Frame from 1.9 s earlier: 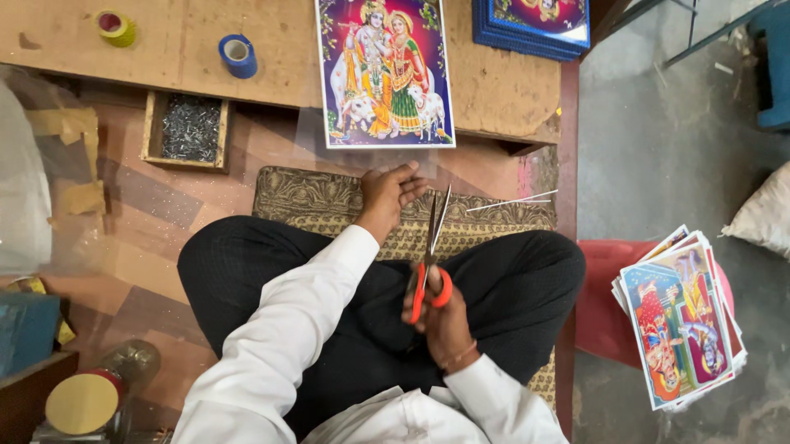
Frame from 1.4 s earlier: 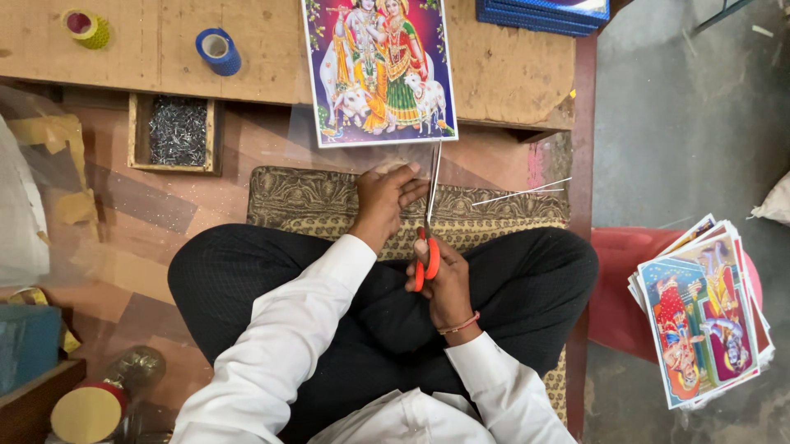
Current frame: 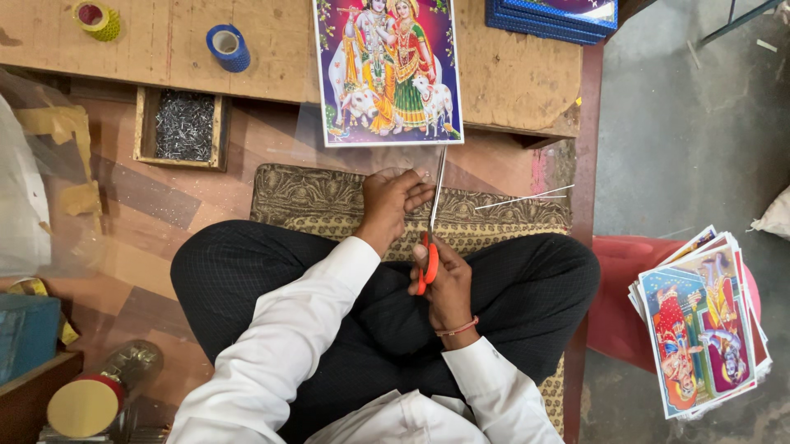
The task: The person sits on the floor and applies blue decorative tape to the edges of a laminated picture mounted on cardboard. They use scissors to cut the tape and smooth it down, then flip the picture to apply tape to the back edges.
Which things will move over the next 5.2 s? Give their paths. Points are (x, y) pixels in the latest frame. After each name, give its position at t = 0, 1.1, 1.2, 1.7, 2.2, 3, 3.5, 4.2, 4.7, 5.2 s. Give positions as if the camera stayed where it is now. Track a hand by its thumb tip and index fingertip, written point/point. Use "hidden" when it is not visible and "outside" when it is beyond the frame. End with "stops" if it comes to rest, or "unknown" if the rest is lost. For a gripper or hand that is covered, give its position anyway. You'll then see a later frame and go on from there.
orange-handled scissors: (431, 232) (437, 226) (437, 225) (445, 216) (446, 216) (449, 210) (452, 206) (452, 205) (459, 196) (459, 189)
clear plastic sheet: (368, 148) (376, 154) (375, 153) (378, 160) (378, 161) (379, 168) (378, 170) (379, 175) (380, 181) (377, 183)
left hand: (421, 170)/(418, 173) (424, 181)/(427, 184) (424, 180)/(426, 184) (429, 190)/(430, 194) (429, 192)/(429, 197) (428, 205)/(427, 211) (424, 218)/(427, 220) (422, 222)/(423, 225) stops
right hand: (419, 248)/(418, 236) (427, 238)/(421, 234) (427, 239)/(422, 232) (440, 225)/(431, 238) (435, 226)/(430, 230) (442, 215)/(436, 228) (446, 212)/(441, 226) (445, 211)/(441, 222) (452, 200)/(448, 216) (453, 191)/(448, 210)

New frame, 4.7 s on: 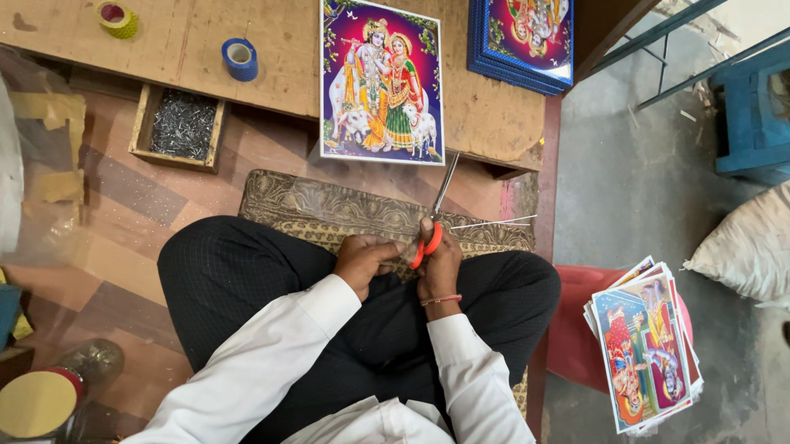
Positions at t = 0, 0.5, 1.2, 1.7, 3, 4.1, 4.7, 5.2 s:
orange-handled scissors: (434, 218) (439, 215) (443, 203) (445, 200) (449, 206) (464, 206) stops
clear plastic sheet: (360, 200) (357, 202) (357, 204) (361, 204) (365, 149) (374, 94) (373, 91) (376, 87)
left hand: (400, 246)/(399, 249) (398, 247)/(399, 250) (398, 250)/(397, 251) (397, 250)/(395, 253) (398, 184)/(403, 191) (323, 165)/(321, 138) (321, 163)/(316, 136) (320, 161)/(321, 148)
right hand: (428, 221)/(423, 237) (430, 213)/(424, 231) (437, 203)/(429, 214) (439, 197)/(431, 210) (446, 187)/(449, 184) (437, 162)/(440, 155) (422, 173)/(425, 159) (420, 171)/(430, 158)

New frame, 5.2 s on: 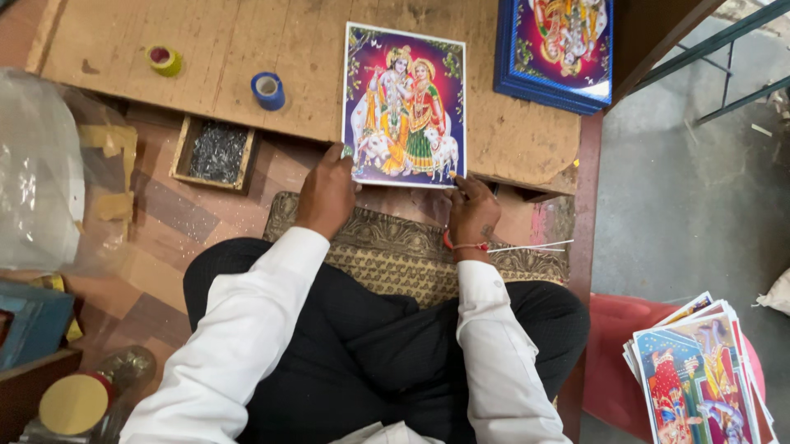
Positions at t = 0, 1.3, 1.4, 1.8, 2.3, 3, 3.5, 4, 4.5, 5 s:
blue dotted tape roll: (268, 90) (271, 88) (271, 86) (384, 183) (408, 218) (398, 220) (313, 196) (317, 190) stops
left hand: (349, 181)/(350, 168) (303, 112)/(279, 80) (290, 99)/(276, 76) (375, 189)/(374, 175) (397, 229)/(395, 213) (416, 231)/(398, 225) (336, 211)/(304, 217) (337, 198)/(324, 190) stops
right hand: (449, 190)/(459, 178) (465, 198)/(482, 181) (440, 226)/(444, 214) (435, 221)/(432, 200) (407, 230)/(414, 200) (417, 214)/(419, 215) (458, 201)/(460, 205) (465, 199)/(465, 207) stops

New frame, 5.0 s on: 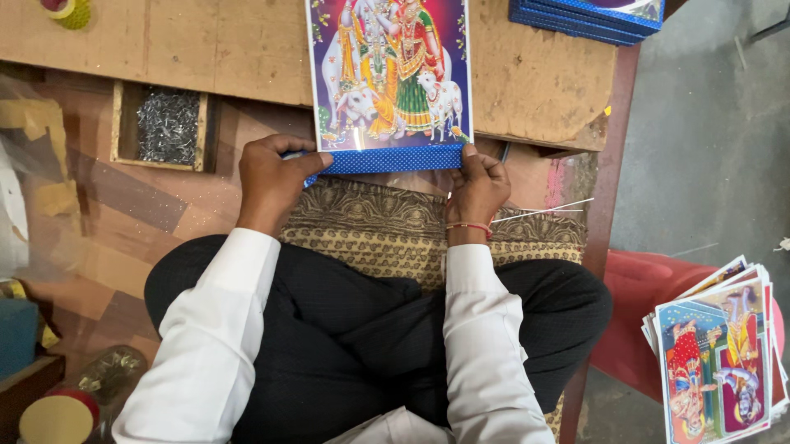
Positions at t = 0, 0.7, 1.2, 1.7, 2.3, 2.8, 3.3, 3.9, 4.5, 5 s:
blue dotted tape roll: (298, 164) (313, 161) (313, 161) (319, 167) (328, 162) (332, 161) (349, 156) (344, 162) (340, 159) (340, 156)
blue dotted tape strip: (395, 159) (399, 157) (399, 157) (400, 157) (408, 152) (411, 149) stops
left hand: (326, 159)/(313, 149) (334, 152)/(320, 147) (334, 153)/(322, 147) (337, 148)/(329, 144) (349, 144)/(344, 141) (352, 143)/(350, 139) (370, 137)/(366, 133) (355, 145)/(366, 108) (354, 143)/(368, 106) (349, 148)/(363, 107)
right hand: (474, 148)/(474, 158) (481, 144)/(482, 156) (479, 144)/(480, 156) (478, 144)/(486, 139) (487, 136)/(506, 127) (446, 167)/(462, 124) (404, 136)/(470, 104) (393, 138)/(463, 105) stops

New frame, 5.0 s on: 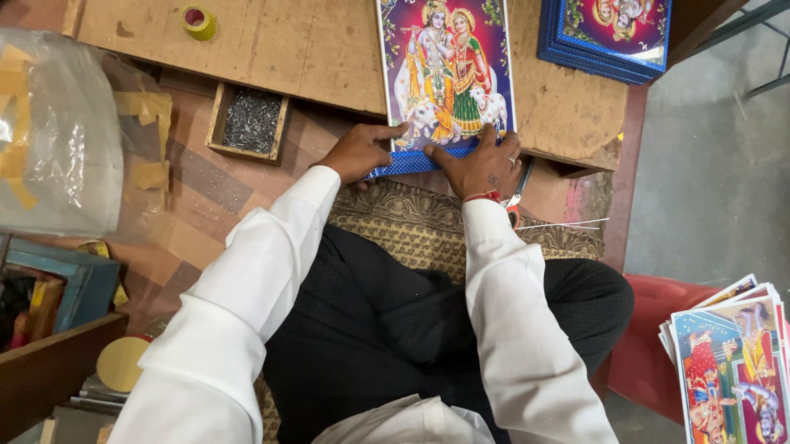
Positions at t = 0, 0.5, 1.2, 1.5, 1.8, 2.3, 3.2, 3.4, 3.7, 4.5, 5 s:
orange-handled scissors: (515, 201) (491, 210) (509, 205) (439, 257) (405, 233) (404, 226) (435, 254) (427, 220) (418, 218) stops
blue dotted tape roll: (377, 170) (376, 170) (378, 168) (379, 169) (379, 165) (380, 167) (379, 165) (369, 123) (350, 108) (294, 66) (294, 66)
left hand: (386, 163)/(400, 129) (392, 156)/(408, 126) (393, 151)/(411, 124) (393, 154)/(412, 122) (391, 152)/(409, 125) (392, 155)/(409, 125) (391, 153)/(409, 123) (381, 130)/(378, 76) (312, 74)/(310, 6) (378, 153)/(373, 127) (390, 153)/(381, 122)
right hand: (425, 152)/(489, 129) (494, 166)/(518, 158) (531, 186)/(516, 193) (461, 259)/(431, 261) (411, 242)/(395, 248) (404, 243)/(395, 232) (427, 284)/(440, 252) (443, 252)/(452, 218) (441, 232)/(430, 211) (493, 135)/(508, 143) (499, 162)/(511, 122)

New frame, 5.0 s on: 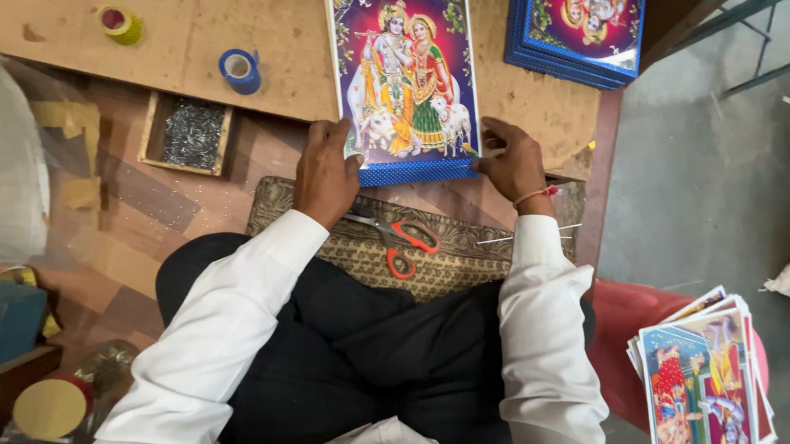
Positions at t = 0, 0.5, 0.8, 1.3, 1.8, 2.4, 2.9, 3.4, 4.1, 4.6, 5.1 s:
blue dotted tape strip: (418, 171) (420, 169) (421, 168) (402, 165) (404, 166) (405, 167) (394, 169) stops
left hand: (356, 160)/(346, 126) (363, 161)/(354, 136) (362, 162)/(354, 137) (334, 129)/(338, 113) (345, 145)/(339, 125) (342, 135)/(339, 115) (349, 19)/outside (353, 22)/outside (362, 13)/(350, 8) unknown
right hand: (473, 166)/(485, 124) (478, 160)/(483, 127) (477, 162)/(484, 129) (463, 164)/(471, 132) (455, 155)/(466, 130) (457, 151)/(467, 128) (448, 158)/(463, 127) (432, 189)/(461, 131) (427, 172)/(451, 133) stops

